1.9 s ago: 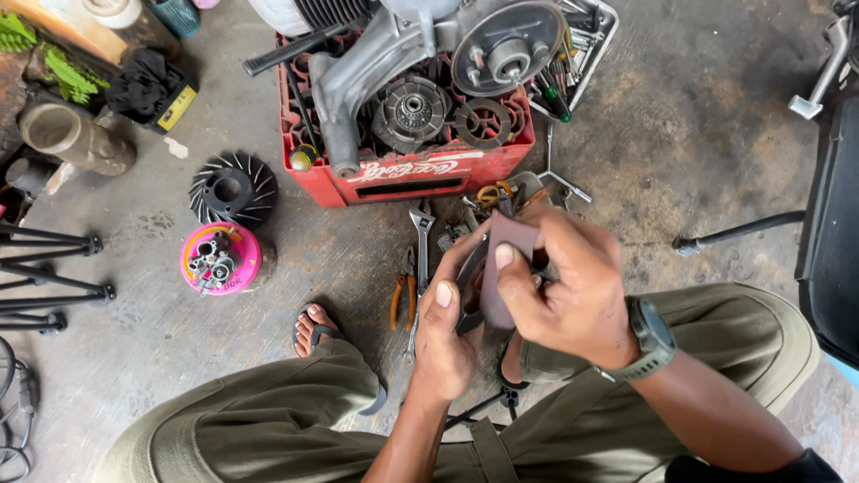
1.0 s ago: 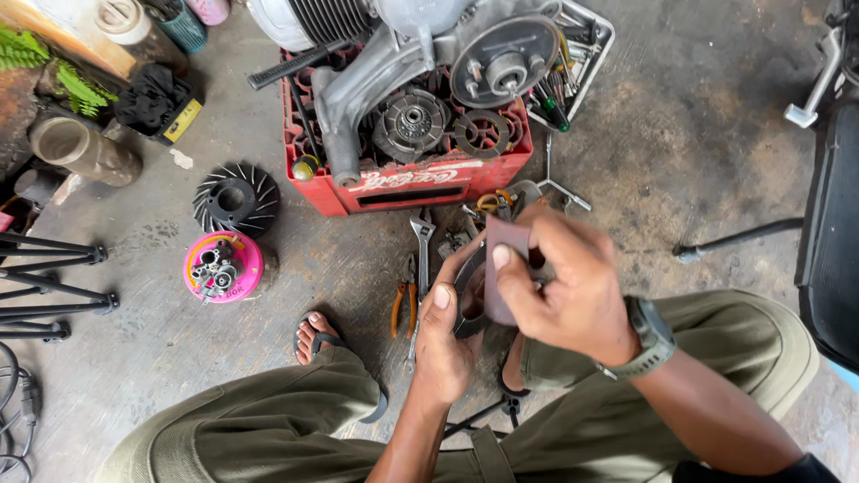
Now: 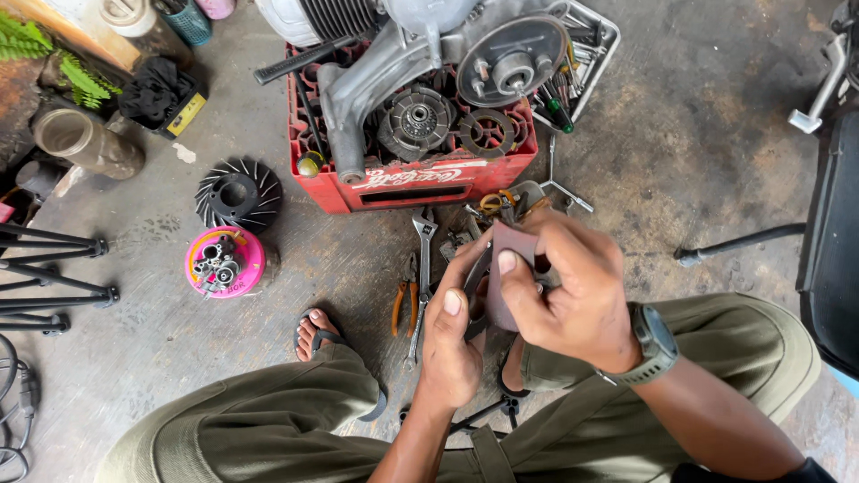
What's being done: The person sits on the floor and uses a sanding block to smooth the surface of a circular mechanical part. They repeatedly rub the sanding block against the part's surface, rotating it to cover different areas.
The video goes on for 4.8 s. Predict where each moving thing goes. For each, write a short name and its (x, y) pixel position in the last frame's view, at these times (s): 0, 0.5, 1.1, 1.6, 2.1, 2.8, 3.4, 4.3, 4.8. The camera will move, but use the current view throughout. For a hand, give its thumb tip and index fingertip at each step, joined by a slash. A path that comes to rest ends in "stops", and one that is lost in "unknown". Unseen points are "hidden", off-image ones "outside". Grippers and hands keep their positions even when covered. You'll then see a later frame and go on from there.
reddish sandpaper block: (510, 274) (513, 270) (511, 282) (595, 190) (576, 160) (503, 248) (488, 263) stops
left hand: (457, 297)/(494, 237) (453, 295)/(497, 234) (455, 289)/(495, 233) (422, 259)/(504, 233) (442, 268)/(524, 249) (427, 258)/(495, 231) (437, 271)/(493, 223) (446, 269)/(500, 225) (441, 264)/(488, 218)
right hand: (510, 253)/(542, 267) (512, 250)/(541, 265) (510, 263)/(519, 261) (594, 197)/(625, 197) (538, 179)/(579, 143) (502, 265)/(515, 239) (491, 260)/(505, 265) (490, 249)/(509, 260) (490, 253)/(510, 265)

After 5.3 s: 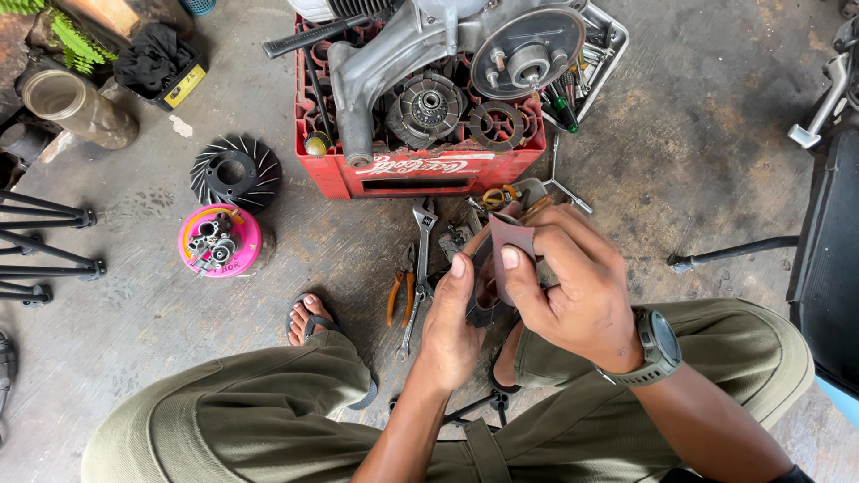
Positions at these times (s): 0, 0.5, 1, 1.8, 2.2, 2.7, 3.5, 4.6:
reddish sandpaper block: (511, 256) (512, 264) (514, 269) (511, 274) (510, 273) (511, 275) (516, 263) (511, 266)
left hand: (462, 257)/(509, 217) (456, 257)/(510, 226) (455, 256)/(513, 233) (457, 257)/(505, 236) (462, 259)/(511, 237) stops

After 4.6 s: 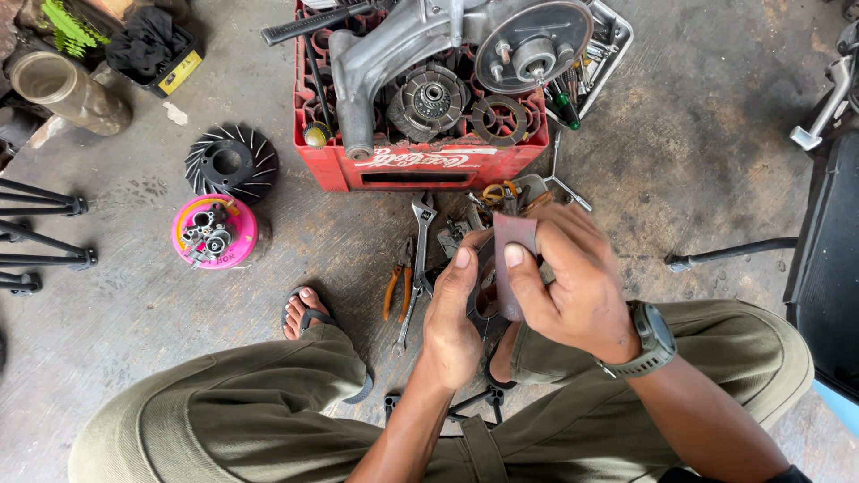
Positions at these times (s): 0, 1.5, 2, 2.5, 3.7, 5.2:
dark ring-shaped clutch plate: (485, 287) (491, 289) (490, 289) (489, 290) (501, 295) (503, 287)
reddish sandpaper block: (514, 264) (518, 262) (518, 266) (519, 267) (710, 179) (558, 239)
left hand: (468, 255)/(517, 235) (480, 265)/(525, 248) (478, 266)/(524, 248) (475, 262)/(522, 242) (455, 254)/(550, 246) (471, 275)/(495, 210)
right hand: (520, 241)/(529, 267) (520, 240)/(533, 262) (520, 243)/(534, 271) (527, 243)/(524, 264) (717, 184)/(670, 199) (554, 253)/(558, 225)

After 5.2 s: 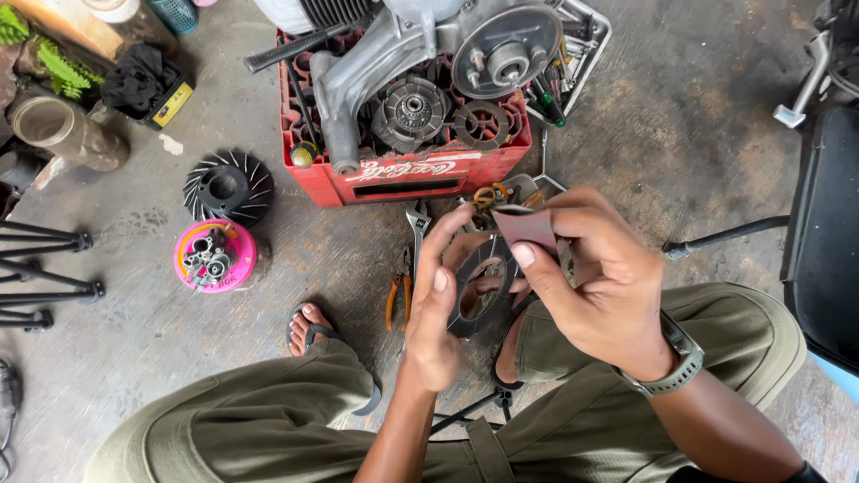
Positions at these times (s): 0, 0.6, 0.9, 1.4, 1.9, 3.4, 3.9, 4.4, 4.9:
dark ring-shaped clutch plate: (481, 286) (434, 326) (431, 317) (440, 298) (432, 298) (423, 300) (433, 301) stops
reddish sandpaper block: (528, 236) (456, 283) (451, 288) (440, 250) (430, 255) stops
left hand: (446, 277)/(469, 212) (391, 319)/(441, 272) (391, 310)/(432, 269) (402, 282)/(438, 247) (402, 278)/(438, 249) (401, 281)/(437, 262) (411, 281)/(443, 264) (409, 286)/(445, 267) (410, 288)/(445, 269)
right hand: (525, 250)/(526, 222) (462, 303)/(470, 283) (458, 304)/(459, 280) (449, 277)/(457, 272) (438, 274)/(449, 280) (432, 269)/(436, 283) stops

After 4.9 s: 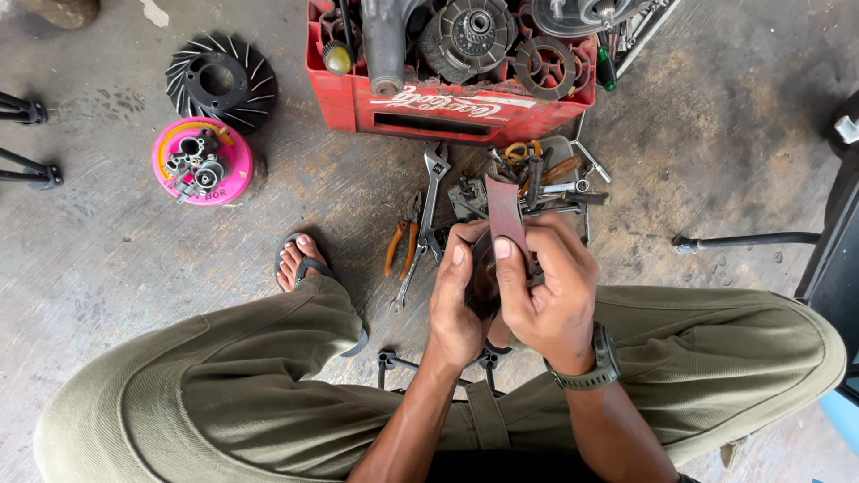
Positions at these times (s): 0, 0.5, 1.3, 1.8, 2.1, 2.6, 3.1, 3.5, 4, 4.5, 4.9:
right hand: (506, 235)/(505, 250) (502, 240)/(502, 254) (504, 239)/(503, 256) (507, 245)/(503, 257) (504, 244)/(501, 257) (504, 244)/(498, 257) (509, 255)/(500, 266) (516, 249)/(507, 257) (509, 247)/(510, 264) (513, 257)/(505, 266) (511, 257)/(502, 265)

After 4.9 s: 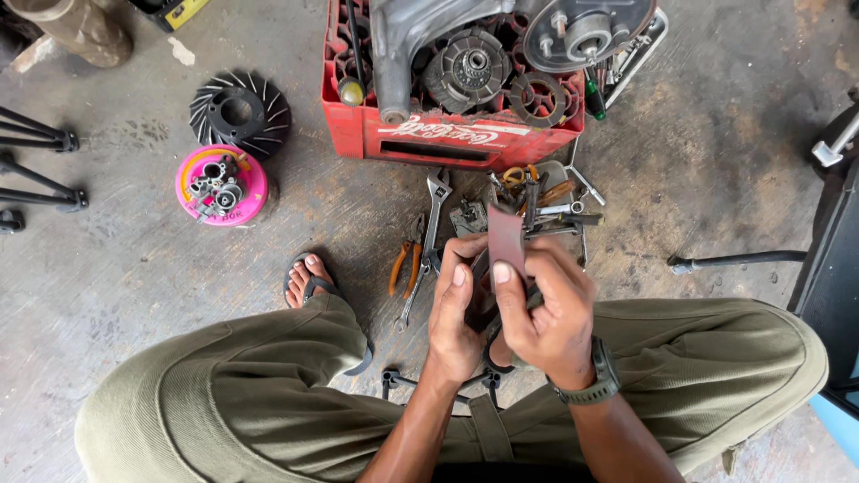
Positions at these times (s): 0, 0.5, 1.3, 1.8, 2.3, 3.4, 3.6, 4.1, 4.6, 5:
dark ring-shaped clutch plate: (483, 290) (486, 290) (488, 290) (488, 291) (490, 291) (489, 292) (490, 291) (491, 291) (505, 297) (504, 301)
reddish sandpaper block: (506, 244) (507, 239) (510, 243) (508, 238) (509, 239) (511, 244) (509, 242) (513, 239) (644, 200) (550, 185)
left hand: (457, 270)/(493, 251) (466, 270)/(497, 254) (465, 269)/(496, 253) (466, 271)/(499, 255) (468, 272)/(501, 253) (466, 272)/(500, 252) (468, 271)/(503, 252) (466, 273)/(500, 255) (448, 260)/(526, 248) (458, 262)/(530, 258)
right hand: (508, 263)/(500, 271) (507, 255)/(499, 266) (512, 260)/(505, 271) (509, 253)/(509, 272) (510, 253)/(513, 274) (516, 261)/(511, 276) (511, 254)/(518, 277) (517, 257)/(513, 272) (622, 227)/(615, 221) (557, 235)/(530, 226)

